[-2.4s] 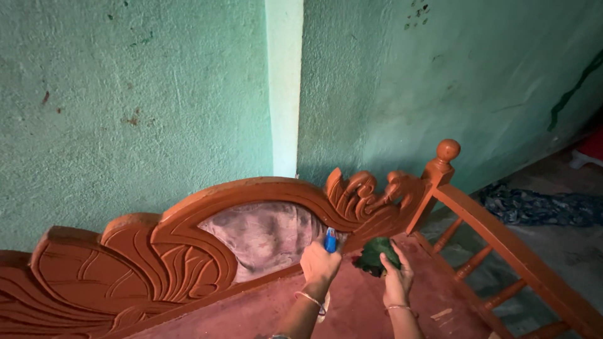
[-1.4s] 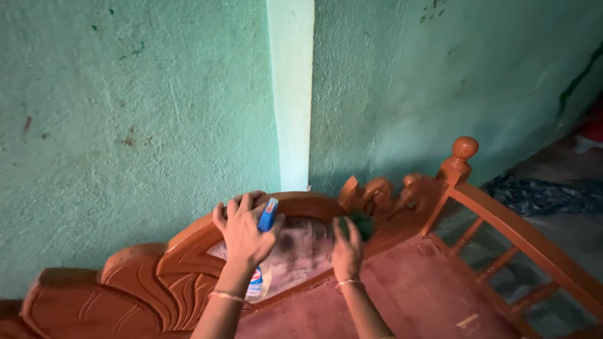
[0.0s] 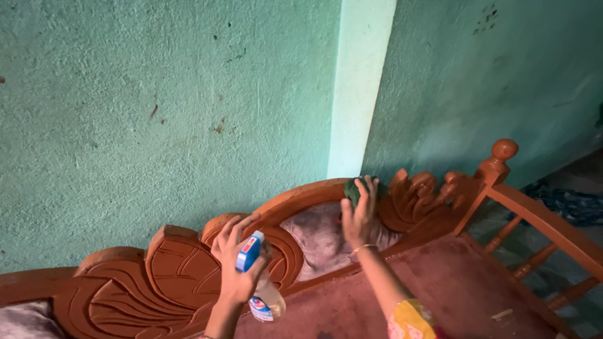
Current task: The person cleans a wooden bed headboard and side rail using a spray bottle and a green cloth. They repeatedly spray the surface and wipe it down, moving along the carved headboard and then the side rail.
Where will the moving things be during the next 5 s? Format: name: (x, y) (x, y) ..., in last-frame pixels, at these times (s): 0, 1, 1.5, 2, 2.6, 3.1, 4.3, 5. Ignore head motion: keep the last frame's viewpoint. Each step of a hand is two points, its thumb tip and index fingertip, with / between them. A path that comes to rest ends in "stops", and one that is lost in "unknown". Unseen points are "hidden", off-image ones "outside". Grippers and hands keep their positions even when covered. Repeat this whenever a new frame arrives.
spray bottle with blue nozzle: (258, 279) (350, 221) (357, 217) (356, 215) (355, 215) (357, 215) (357, 219) (352, 222)
dark green cloth: (361, 191) (384, 194) (377, 204) (414, 233) (397, 233) (407, 234) (371, 180) (373, 181)
left hand: (268, 261)/(267, 248) (368, 208)/(360, 190) (368, 204)/(362, 193) (369, 206)/(362, 193) (367, 207)/(360, 196) (368, 205)/(362, 195) (370, 213)/(362, 203) (365, 213)/(359, 196)
right hand: (346, 199)/(356, 180) (379, 205)/(385, 187) (369, 212)/(382, 196) (413, 236)/(421, 225) (401, 231)/(406, 225) (402, 232)/(410, 228) (376, 178)/(369, 178) (377, 184)/(371, 178)

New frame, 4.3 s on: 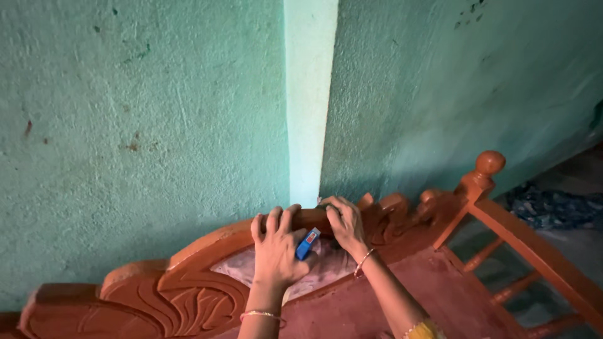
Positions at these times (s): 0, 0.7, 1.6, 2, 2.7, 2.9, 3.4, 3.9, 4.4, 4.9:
spray bottle with blue nozzle: (300, 261) (293, 264) (338, 297) (376, 322) (393, 313) (372, 325) outside outside outside (357, 314)
dark green cloth: (325, 206) (325, 209) (388, 271) (410, 305) (430, 307) (421, 305) (390, 320) (279, 318) (379, 272) (355, 291)
left hand: (315, 253)/(308, 238) (309, 254)/(303, 231) (350, 281)/(341, 276) (400, 299)/(388, 301) (424, 297)/(411, 290) (394, 298)/(383, 298) (329, 321)/(320, 323) outside (317, 333)/(314, 332) (367, 302)/(361, 301)
right hand: (331, 205)/(323, 203) (329, 213)/(324, 204) (397, 256)/(395, 247) (424, 290)/(415, 291) (448, 295)/(437, 295) (437, 292)/(427, 293) (400, 300)/(391, 305) (286, 330)/(272, 323) (385, 285)/(371, 277) (363, 302)/(358, 295)

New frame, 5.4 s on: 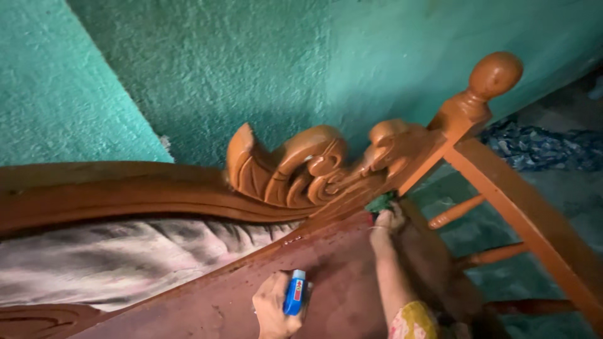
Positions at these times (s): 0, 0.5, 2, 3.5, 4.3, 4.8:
spray bottle with blue nozzle: (293, 299) (297, 291) (269, 269) (116, 270) (117, 273) (111, 276)
dark green cloth: (381, 205) (332, 225) (350, 264) (187, 143) (242, 161) (290, 135)
left hand: (307, 285)/(293, 282) (313, 283)/(303, 275) (282, 221)/(265, 236) (140, 227)/(124, 192) (144, 233)/(122, 200) (134, 230)/(120, 199)
right hand: (380, 205)/(383, 199) (325, 225)/(336, 220) (349, 263)/(362, 247) (194, 204)/(164, 166) (275, 177)/(248, 130) (264, 165)/(249, 130)

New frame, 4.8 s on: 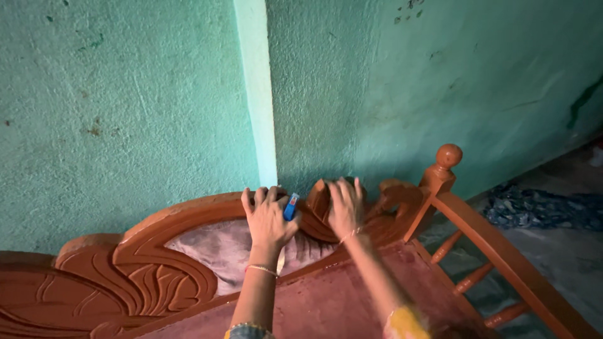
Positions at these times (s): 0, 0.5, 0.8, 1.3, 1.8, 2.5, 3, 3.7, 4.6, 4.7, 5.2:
spray bottle with blue nozzle: (285, 230) (293, 230) (294, 230) (297, 228) (296, 231) (297, 227) (297, 233) (346, 265) (354, 275) (350, 277) (324, 245)
dark green cloth: (347, 185) (353, 187) (359, 203) (338, 213) (330, 234) (355, 239) (332, 227) (388, 262) (394, 261) (393, 260) (363, 213)
left hand: (297, 211)/(290, 202) (302, 215)/(296, 207) (305, 220)/(299, 208) (306, 218)/(300, 208) (306, 219)/(299, 206) (304, 219)/(300, 207) (309, 222)/(303, 208) (353, 229)/(344, 234) (364, 240)/(356, 251) (360, 245)/(351, 254) (332, 219)/(322, 216)
right hand: (335, 198)/(330, 182) (359, 177)/(359, 173) (367, 200)/(376, 194) (316, 230)/(325, 212) (318, 230)/(333, 227) (350, 235)/(364, 234) (329, 231)/(330, 219) (382, 261)/(389, 252) (388, 258)/(398, 246) (388, 259)/(396, 247) (360, 219)/(365, 203)

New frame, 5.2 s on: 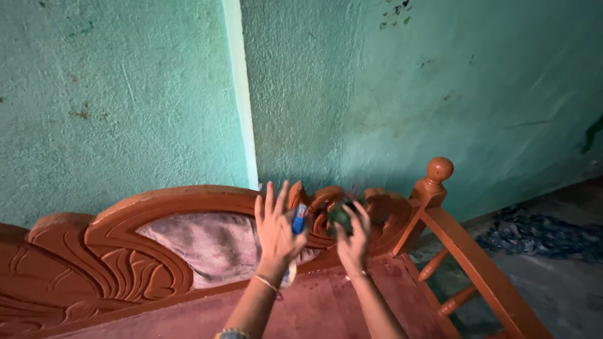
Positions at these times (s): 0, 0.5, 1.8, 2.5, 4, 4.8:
spray bottle with blue nozzle: (294, 243) (279, 225) (282, 225) stops
dark green cloth: (341, 216) (321, 250) (333, 196) (329, 210) (327, 224) (330, 237)
left hand: (305, 218)/(296, 214) (290, 214)/(286, 199) stops
right hand: (337, 222)/(343, 206) (319, 252)/(321, 238) (333, 203)/(336, 183) (330, 227)/(318, 209) (311, 236)/(320, 221) (321, 246)/(327, 235)

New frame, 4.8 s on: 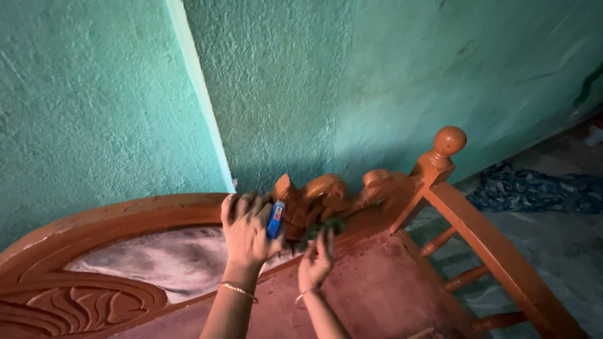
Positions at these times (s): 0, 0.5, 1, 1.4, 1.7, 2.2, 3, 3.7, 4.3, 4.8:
spray bottle with blue nozzle: (271, 239) (310, 264) (362, 275) (353, 294) (362, 299) (361, 296) (403, 252) (374, 247) (325, 294) (314, 293)
dark green cloth: (324, 232) (378, 270) (385, 291) (383, 286) (385, 289) (390, 287) (402, 291) (396, 285) (401, 286) (395, 295)
left hand: (280, 218)/(273, 204) (317, 238)/(306, 234) (372, 240)/(360, 245) (361, 257)/(351, 267) (373, 264)/(364, 269) (372, 267)/(363, 268) (423, 232)/(411, 234) (383, 225)/(371, 234) (342, 289)/(327, 278) (337, 275)/(328, 238)
right hand: (314, 243)/(320, 229) (391, 267)/(385, 252) (403, 283)/(395, 269) (404, 287)/(393, 274) (406, 292)/(395, 277) (412, 292)/(399, 276) (421, 294)/(409, 277) (416, 289)/(407, 275) (429, 280)/(422, 265) (416, 272)/(414, 257)

